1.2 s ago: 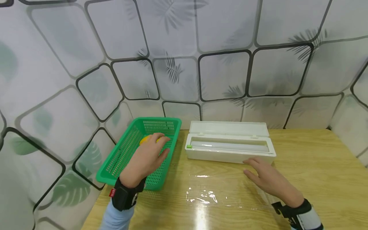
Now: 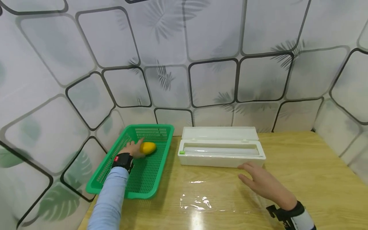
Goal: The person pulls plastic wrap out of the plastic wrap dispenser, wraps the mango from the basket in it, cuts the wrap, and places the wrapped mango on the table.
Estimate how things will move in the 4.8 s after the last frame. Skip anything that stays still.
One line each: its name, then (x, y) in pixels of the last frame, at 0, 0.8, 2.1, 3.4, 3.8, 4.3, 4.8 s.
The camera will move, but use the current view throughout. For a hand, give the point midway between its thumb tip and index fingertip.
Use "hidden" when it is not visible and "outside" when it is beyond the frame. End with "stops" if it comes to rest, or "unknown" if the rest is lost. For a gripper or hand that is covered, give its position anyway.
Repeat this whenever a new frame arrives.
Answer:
yellow mango: (146, 148) (146, 145) (147, 143) (164, 136) (167, 147) (182, 160) (189, 167)
left hand: (144, 147) (145, 146) (148, 142) (164, 138) (168, 149) (183, 166) (190, 172)

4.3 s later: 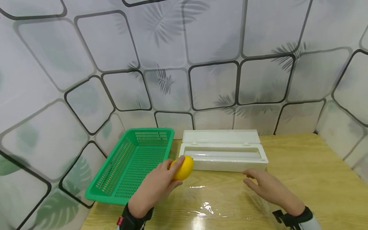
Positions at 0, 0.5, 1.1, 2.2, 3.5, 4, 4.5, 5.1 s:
yellow mango: (182, 167) (190, 175) (193, 178) (225, 186) (225, 185) (223, 185) (220, 185) (219, 185)
left hand: (184, 170) (191, 177) (194, 180) (225, 188) (225, 186) (218, 186) (191, 201) (190, 210)
right hand: (242, 178) (241, 178) (242, 179) (241, 179) (231, 186) (228, 188) (228, 187) (223, 185)

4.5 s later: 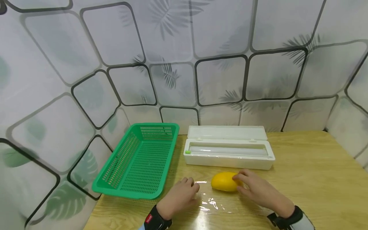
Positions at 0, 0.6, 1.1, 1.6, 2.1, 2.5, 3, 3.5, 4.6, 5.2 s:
yellow mango: (225, 181) (224, 182) (224, 181) (224, 181) (224, 181) (224, 182) (224, 182) (228, 183) (234, 182) (233, 183)
clear plastic wrap sheet: (227, 194) (226, 194) (225, 193) (225, 193) (224, 193) (225, 192) (228, 193) (231, 191) stops
left hand: (196, 196) (194, 206) (193, 206) (190, 203) (190, 193) (197, 181) (211, 171) (226, 166) stops

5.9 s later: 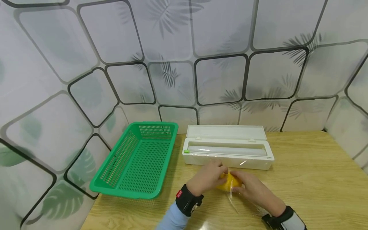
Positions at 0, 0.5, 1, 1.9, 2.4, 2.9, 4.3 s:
clear plastic wrap sheet: (232, 190) (233, 189) (233, 190) (241, 191) (243, 190) (243, 190) (241, 179)
right hand: (230, 180) (231, 177) (231, 178) (264, 210) (270, 211) (271, 206) (265, 183)

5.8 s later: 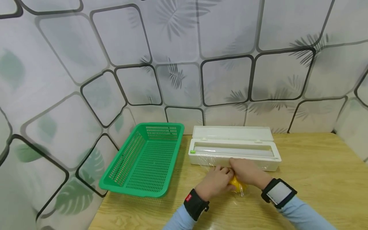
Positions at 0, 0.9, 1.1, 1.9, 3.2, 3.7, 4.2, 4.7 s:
yellow mango: (235, 183) (236, 182) (237, 183) (235, 181) (234, 177) (234, 175) stops
clear plastic wrap sheet: (237, 183) (238, 181) (238, 180) (237, 179) (234, 174) (234, 171) stops
left hand: (234, 181) (233, 183) (232, 182) (232, 179) (230, 176) (229, 173) (229, 171) (229, 169)
right hand: (232, 170) (238, 171) (244, 181) (243, 184) (235, 177) (233, 174) (235, 171) (235, 169)

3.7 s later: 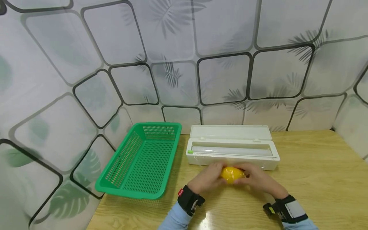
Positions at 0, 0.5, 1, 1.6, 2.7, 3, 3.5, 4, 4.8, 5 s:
right hand: (231, 174) (233, 171) (233, 169) (233, 168) (233, 169) (232, 167) (235, 166) (231, 175) (234, 172) (234, 171)

